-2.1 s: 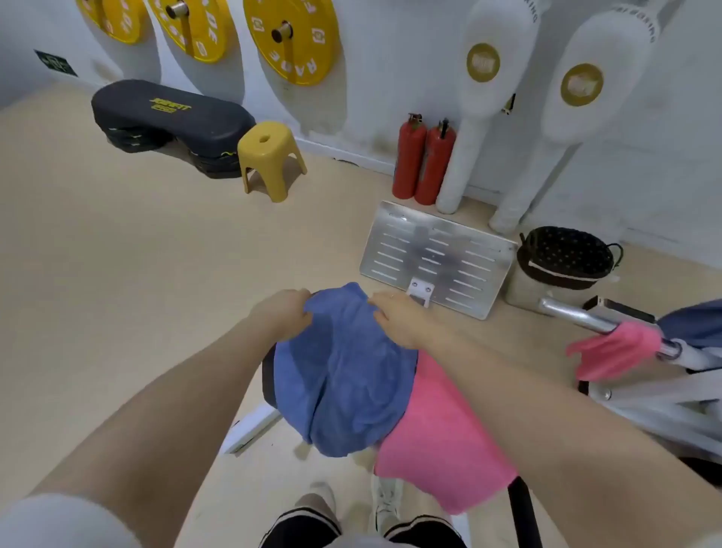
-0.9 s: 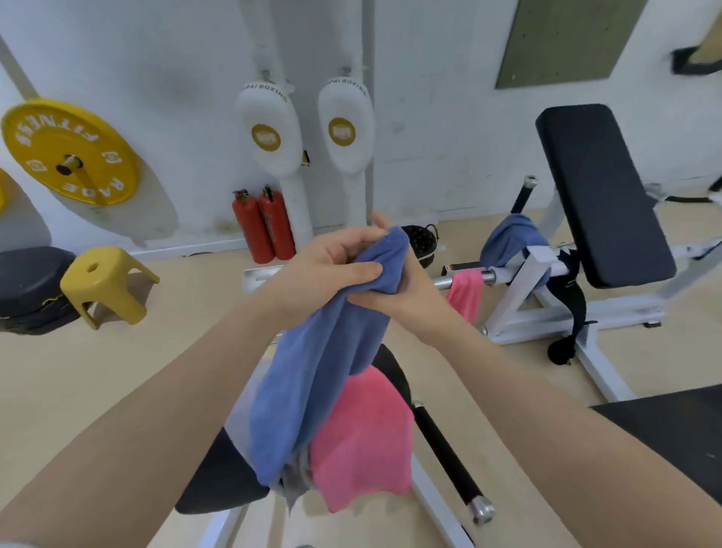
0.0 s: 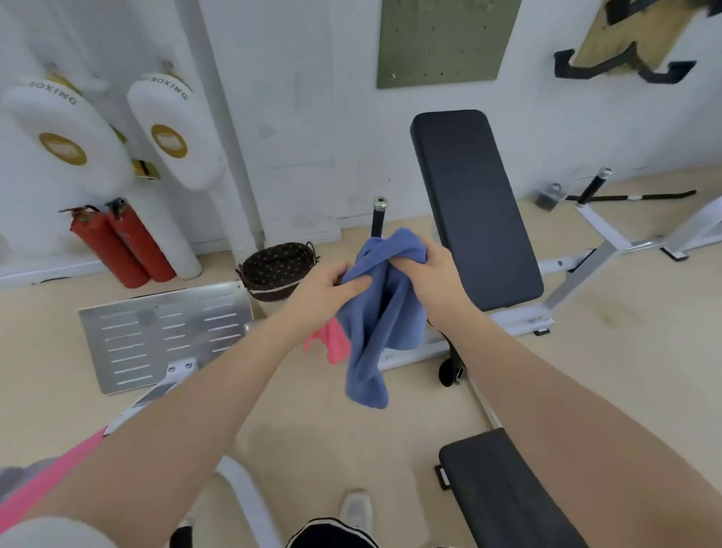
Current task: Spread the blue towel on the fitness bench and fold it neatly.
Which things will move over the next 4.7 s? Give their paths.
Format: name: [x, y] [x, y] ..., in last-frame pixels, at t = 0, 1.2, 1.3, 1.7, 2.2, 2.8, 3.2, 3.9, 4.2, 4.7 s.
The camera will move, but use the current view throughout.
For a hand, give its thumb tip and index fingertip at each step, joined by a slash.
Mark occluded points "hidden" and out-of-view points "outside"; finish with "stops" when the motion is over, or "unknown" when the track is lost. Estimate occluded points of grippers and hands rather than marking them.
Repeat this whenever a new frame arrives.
blue microfiber towel: [381, 311] [500, 190] [505, 189] [517, 172] [523, 170] [487, 175] [496, 181] [470, 178] stops
left hand: [367, 280]/[359, 292] [452, 184]/[458, 184] [464, 172]/[471, 173] [509, 153]/[510, 153] [491, 172]/[488, 166] [481, 160]/[480, 160] [462, 163]/[462, 168] [440, 132]/[437, 125] [456, 160]/[453, 149] [442, 150]/[428, 140]
right hand: [391, 256]/[388, 254] [542, 166]/[535, 169] [541, 172]/[537, 175] [508, 156]/[499, 140] [510, 144]/[510, 142] [515, 146]/[505, 141] [503, 145]/[506, 154] [486, 130]/[486, 134] [484, 141]/[482, 134] [473, 144]/[470, 130]

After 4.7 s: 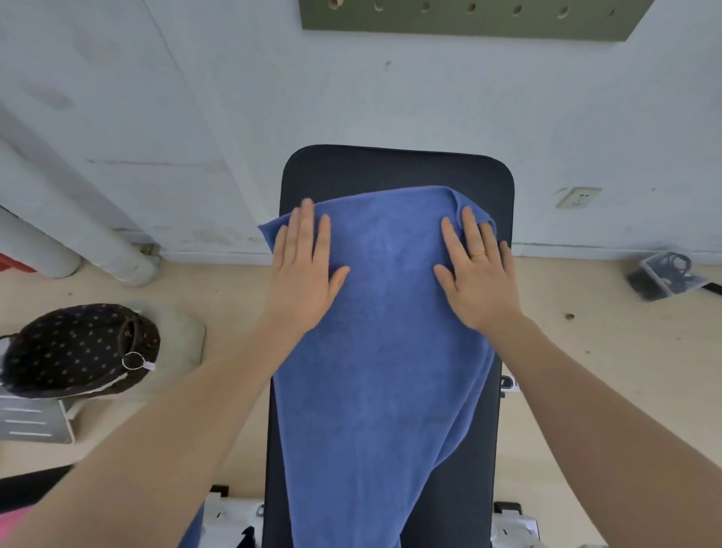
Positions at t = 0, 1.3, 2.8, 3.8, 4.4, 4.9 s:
blue microfiber towel: [378, 379] [373, 388] [382, 411] [382, 443] [382, 425] [383, 490]
left hand: [342, 265]/[321, 223] outside/[342, 499] outside [320, 269]/[347, 232] [318, 224]/[315, 218] [288, 430]/[292, 415]
right hand: [439, 263]/[448, 217] [397, 521]/[409, 513] outside [487, 274]/[483, 241] [500, 260]/[489, 236] [501, 426]/[484, 414]

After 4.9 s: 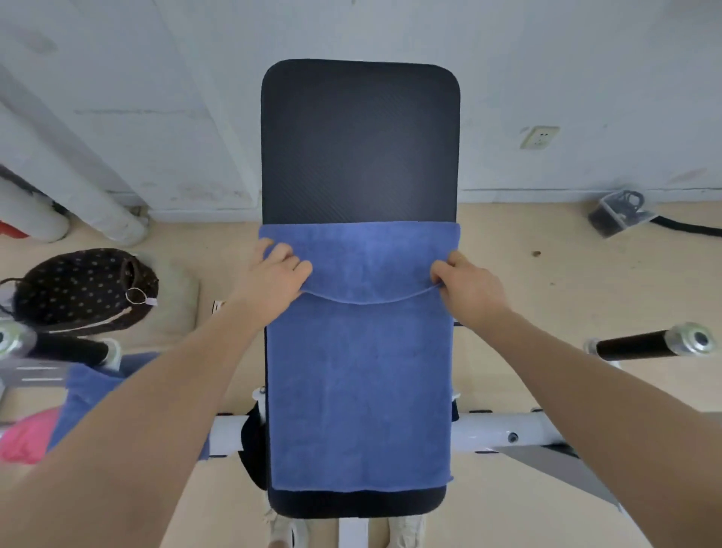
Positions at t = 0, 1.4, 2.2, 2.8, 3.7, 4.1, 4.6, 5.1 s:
blue microfiber towel: [361, 339] [360, 418] [362, 280] [358, 291] [360, 346] [361, 361] [359, 369] [359, 368]
left hand: [281, 303]/[283, 286] [291, 359]/[294, 359] [295, 335]/[291, 310] [277, 273]/[284, 272] [267, 458]/[283, 443] [297, 449]/[294, 441] [339, 368]/[324, 293] [282, 293]/[257, 272]
right hand: [452, 283]/[440, 278] [434, 357]/[428, 356] [420, 333]/[428, 316] [452, 288]/[449, 284] [443, 450]/[435, 442] [437, 471]/[439, 464] [347, 343]/[350, 301] [444, 302]/[465, 280]

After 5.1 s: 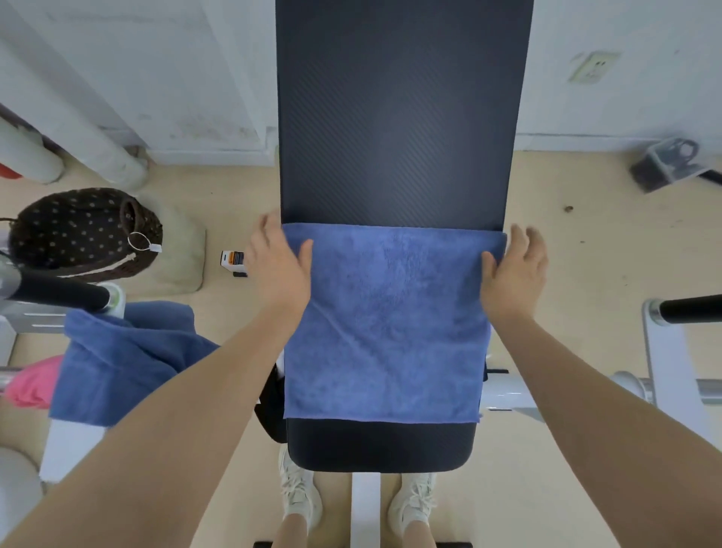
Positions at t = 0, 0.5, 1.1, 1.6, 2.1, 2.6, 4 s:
blue microfiber towel: [389, 323] [391, 320] [389, 269] [392, 267] [390, 265] [392, 266] [353, 279]
left hand: [303, 237]/[273, 211] [294, 216]/[298, 219] [342, 220]/[335, 172] [295, 264]/[269, 241] [292, 325]/[285, 333] [277, 337]/[269, 333] [321, 176]/[337, 171]
right hand: [488, 252]/[514, 228] [506, 237]/[508, 242] [414, 213]/[423, 169] [389, 247]/[385, 198] [347, 257]/[328, 214] [346, 255]/[328, 213] [345, 174]/[359, 161]

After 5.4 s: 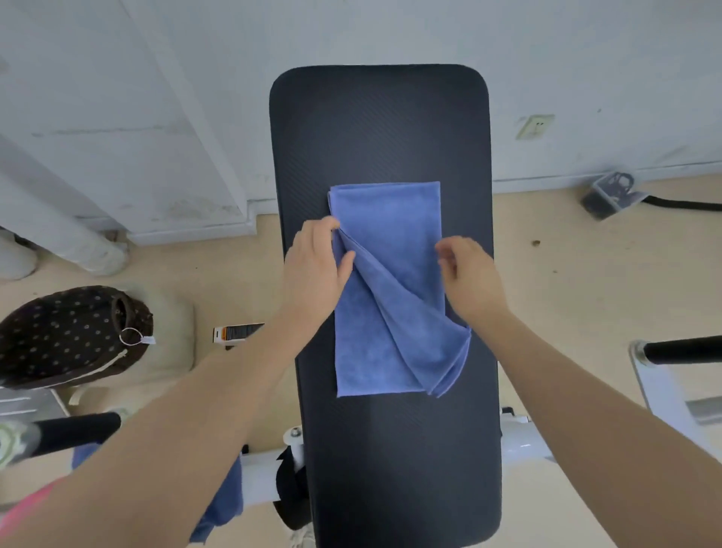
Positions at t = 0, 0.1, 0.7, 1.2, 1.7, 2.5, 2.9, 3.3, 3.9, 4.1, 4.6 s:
left hand: [346, 250]/[332, 227] [358, 287]/[344, 274] [361, 342]/[362, 331] [342, 349]/[340, 346] [332, 339]/[331, 341] [337, 358]/[332, 369] [359, 278]/[354, 292] [341, 236]/[341, 245] [347, 195]/[348, 204] [331, 201]/[320, 200] [334, 344]/[328, 341]
right hand: [446, 259]/[438, 246] [440, 305]/[444, 299] [402, 362]/[406, 345] [422, 364]/[415, 324] [365, 372]/[337, 350] [389, 298]/[380, 269] [405, 257]/[387, 207] [413, 220]/[402, 184] [401, 236]/[408, 192] [396, 256]/[414, 195] [404, 401]/[417, 381]

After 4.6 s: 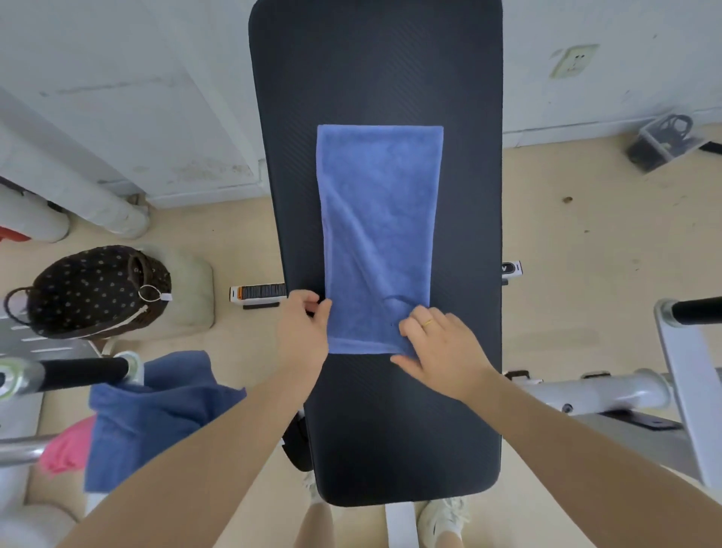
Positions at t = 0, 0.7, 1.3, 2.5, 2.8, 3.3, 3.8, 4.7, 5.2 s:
blue microfiber towel: [378, 240] [381, 253] [382, 252] [394, 304] [398, 327] [396, 296] [396, 296] [400, 302] [403, 286]
left hand: [326, 297]/[321, 295] [327, 339]/[318, 336] [359, 383]/[360, 302] [358, 382]/[363, 376] [368, 367]/[374, 362] [358, 256]/[349, 259] [374, 340]/[375, 302] [362, 345]/[367, 318] [367, 271]/[345, 267]
right hand: [398, 356]/[412, 337] [415, 351]/[403, 334] [415, 357]/[428, 294] [443, 384]/[433, 372] [445, 372]/[449, 372] [438, 265]/[442, 268] [444, 268]/[457, 257] [447, 337]/[441, 321] [447, 274]/[458, 281]

